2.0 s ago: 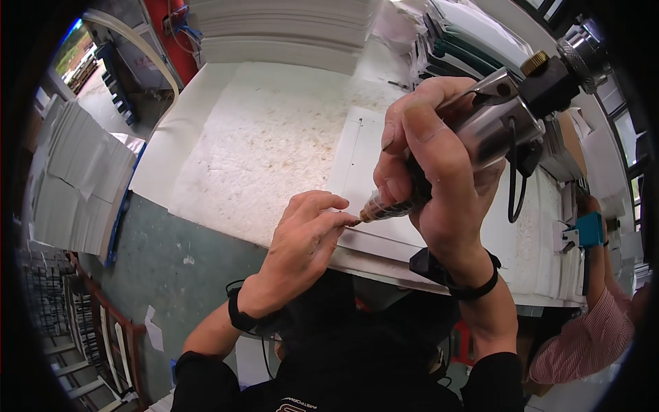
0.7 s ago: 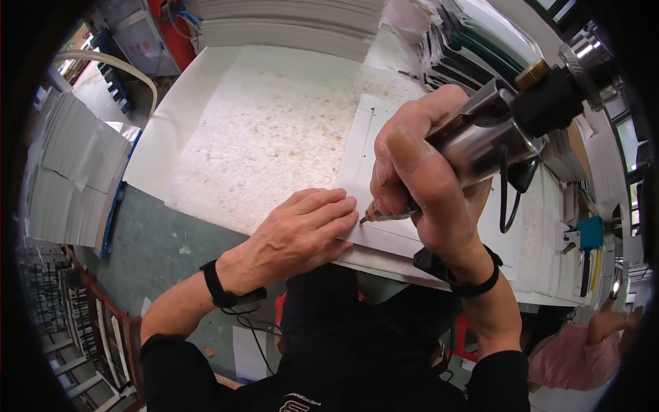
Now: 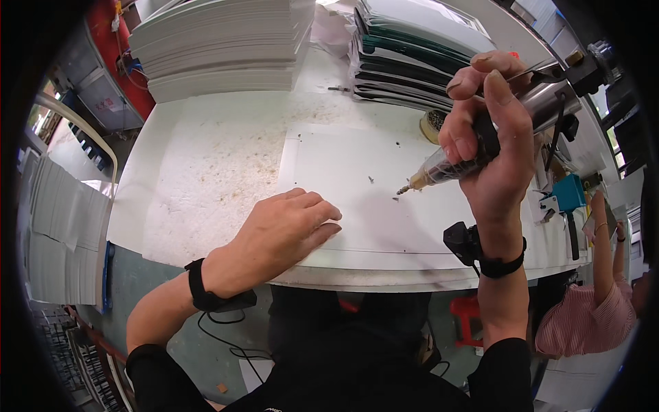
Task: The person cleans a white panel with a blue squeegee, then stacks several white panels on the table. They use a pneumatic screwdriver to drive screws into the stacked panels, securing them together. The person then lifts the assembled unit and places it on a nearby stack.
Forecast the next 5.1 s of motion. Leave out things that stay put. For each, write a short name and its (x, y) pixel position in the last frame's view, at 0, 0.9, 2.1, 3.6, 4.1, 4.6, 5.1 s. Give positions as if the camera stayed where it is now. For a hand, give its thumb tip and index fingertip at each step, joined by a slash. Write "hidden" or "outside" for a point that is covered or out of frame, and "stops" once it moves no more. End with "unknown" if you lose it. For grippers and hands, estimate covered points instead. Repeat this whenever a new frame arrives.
pneumatic screwdriver: (505, 126) (522, 147) (489, 132) (341, 44) (333, 45) (350, 31) (537, 143)
small metal screw: hidden (378, 220) (363, 219) (313, 138) stops
left hand: (328, 234)/(329, 221) (380, 211)/(378, 206) (356, 204)/(349, 197) (303, 159)/(306, 138) (298, 166)/(306, 142) (300, 167)/(311, 145) (361, 185)/(368, 179)
right hand: (497, 78)/(465, 59) (542, 113)/(522, 96) (526, 88)/(498, 68) (306, 33)/(308, 50) (294, 45)/(305, 63) (311, 28)/(309, 35) (537, 121)/(519, 108)

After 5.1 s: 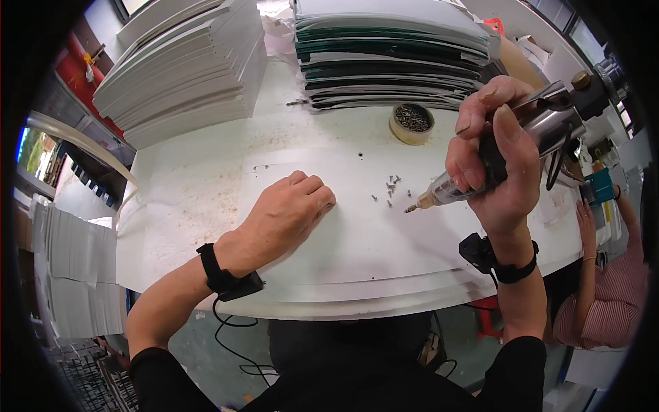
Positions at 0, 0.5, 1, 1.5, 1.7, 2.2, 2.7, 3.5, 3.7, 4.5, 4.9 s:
pneumatic screwdriver: (510, 139) (561, 199) (559, 197) (570, 205) (578, 213) (579, 228) (569, 225) (566, 222) (568, 229) (577, 224) (569, 208)
small metal screw: hidden (386, 240) (408, 241) (436, 256) (448, 262) (444, 264) (468, 263) (469, 263) (468, 263) stops
left hand: (321, 209)/(326, 202) (399, 237)/(392, 230) (428, 237)/(418, 225) (449, 255)/(452, 242) (454, 263)/(466, 253) (448, 264)/(463, 257) (439, 217)/(445, 184) (441, 227)/(448, 176) (442, 229)/(446, 176) (409, 195)/(418, 163) (372, 179)/(374, 173)
right hand: (504, 106)/(476, 91) (586, 173)/(576, 159) (582, 175)/(571, 163) (580, 187)/(567, 175) (567, 203)/(557, 189) (557, 223)/(549, 205) (538, 226)/(538, 209) (538, 231)/(536, 208) (531, 242)/(534, 218) (573, 226)/(566, 195) (570, 202)/(561, 178)

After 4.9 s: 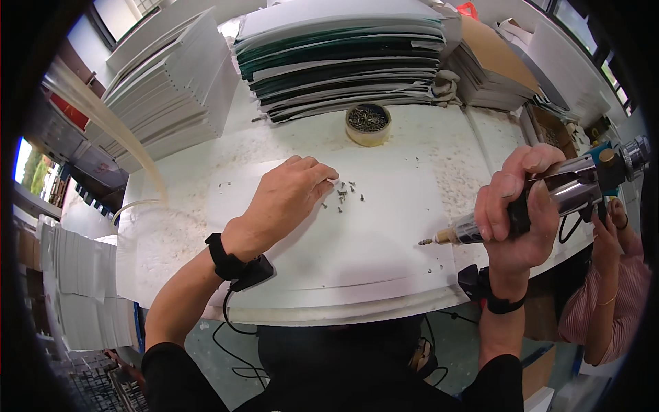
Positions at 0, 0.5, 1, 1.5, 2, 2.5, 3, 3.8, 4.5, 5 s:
pneumatic screwdriver: (541, 198) (540, 187) (537, 178) (544, 184) (536, 185) (532, 187) (529, 156) (469, 76) (465, 80) (458, 81)
small metal screw: hidden hidden hidden (376, 211) (387, 224) (387, 227) (395, 214) (407, 157) (414, 137) (411, 141)
left hand: (327, 185)/(330, 178) (336, 187)/(336, 184) (344, 188)/(344, 184) (372, 216)/(364, 205) (384, 225)/(379, 215) (386, 226)/(379, 217) (392, 212)/(388, 201) (393, 161)/(401, 149) (389, 171)/(401, 151) (383, 182)/(395, 159)
right hand: (541, 190)/(526, 161) (539, 178)/(524, 151) (541, 171)/(527, 145) (564, 164)/(551, 142) (561, 159)/(547, 141) (563, 162)/(549, 144) (548, 119)/(529, 101) (432, 60)/(429, 70) (430, 65)/(430, 74) (418, 75)/(426, 84)

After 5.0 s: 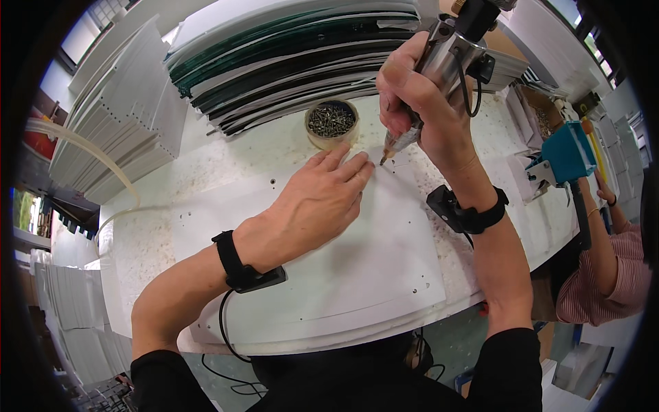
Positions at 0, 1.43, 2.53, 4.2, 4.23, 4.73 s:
pneumatic screwdriver: (443, 72) (544, 249) (561, 242) (571, 264) (570, 263) (564, 235)
small metal screw: hidden (351, 278) (419, 275) stops
left hand: (355, 192)/(366, 164) (343, 278)/(335, 272) (408, 279)/(416, 268) (324, 206)/(327, 201) (323, 206)/(325, 201) (380, 250)/(372, 241)
right hand: (387, 67)/(397, 78) (588, 213)/(574, 195) (518, 241)/(512, 211) (564, 272)/(553, 217) (565, 271)/(554, 216) (599, 202)/(586, 183)

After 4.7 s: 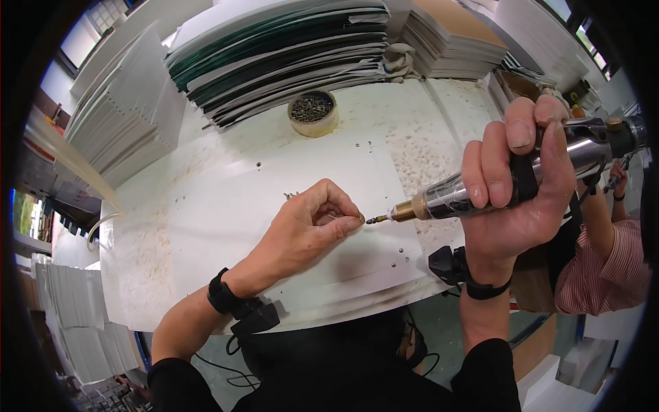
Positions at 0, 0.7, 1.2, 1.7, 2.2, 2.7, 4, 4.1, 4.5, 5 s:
pneumatic screwdriver: (525, 173) (506, 169) (488, 112) (471, 101) (451, 98) (493, 137) (495, 163) (493, 158) (432, 49) (414, 57)
small metal screw: (366, 221) (365, 224) (385, 196) (385, 197) (386, 198) hidden hidden hidden (386, 198) (386, 198)
small metal screw: hidden hidden hidden hidden hidden hidden (340, 220) (343, 218) (369, 148) (369, 150)
left hand: (356, 223)/(348, 215) (358, 223)/(355, 213) (374, 201)/(379, 190) (370, 197)/(377, 183) (369, 197)/(375, 182) (281, 198)/(284, 191) (335, 225)/(326, 212) (338, 221)/(331, 208) (362, 154)/(365, 141) (356, 148)/(365, 143)
right hand: (558, 134)/(537, 114) (537, 126)/(513, 110) (440, 95)/(437, 96) (402, 104)/(412, 104) (391, 104)/(401, 101) (495, 122)/(470, 92) (534, 120)/(509, 106) (533, 113)/(507, 99) (395, 19)/(393, 32) (375, 28)/(384, 38)

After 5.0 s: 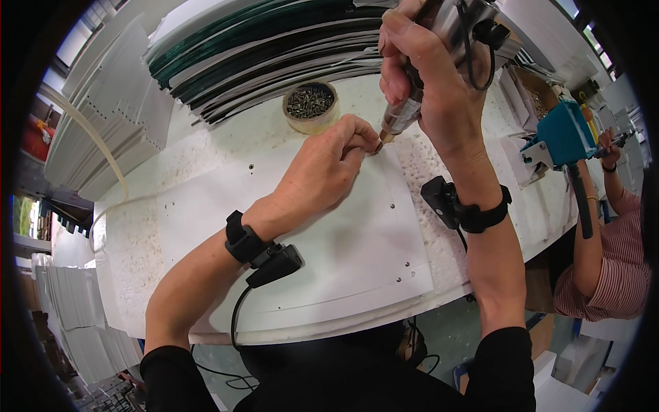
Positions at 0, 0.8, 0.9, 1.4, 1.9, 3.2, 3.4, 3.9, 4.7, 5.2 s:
pneumatic screwdriver: (438, 51) (453, 56) (478, 58) (523, 159) (495, 276) (216, 398) (202, 391) (197, 375) (378, 316) (409, 279)
small metal screw: (321, 195) (321, 195) (321, 195) (316, 231) (311, 267) (316, 277) (317, 277) (274, 310) (285, 302) (285, 302)
left hand: (360, 149)/(370, 142) (329, 159)/(341, 150) (315, 182)/(325, 173) (310, 198)/(310, 193) (297, 276)/(289, 269) (277, 304)/(279, 297) (270, 302)/(275, 297) (257, 300)/(268, 289) (285, 221)/(285, 210) (279, 233)/(271, 229)
right hand: (390, 13)/(400, 26) (378, 12)/(385, 25) (423, 19)/(408, 23) (537, 117)/(502, 82) (589, 216)/(556, 198) (187, 378)/(197, 326) (175, 373)/(191, 322) (173, 373)/(210, 325) (368, 297)/(318, 220) (477, 218)/(386, 160)

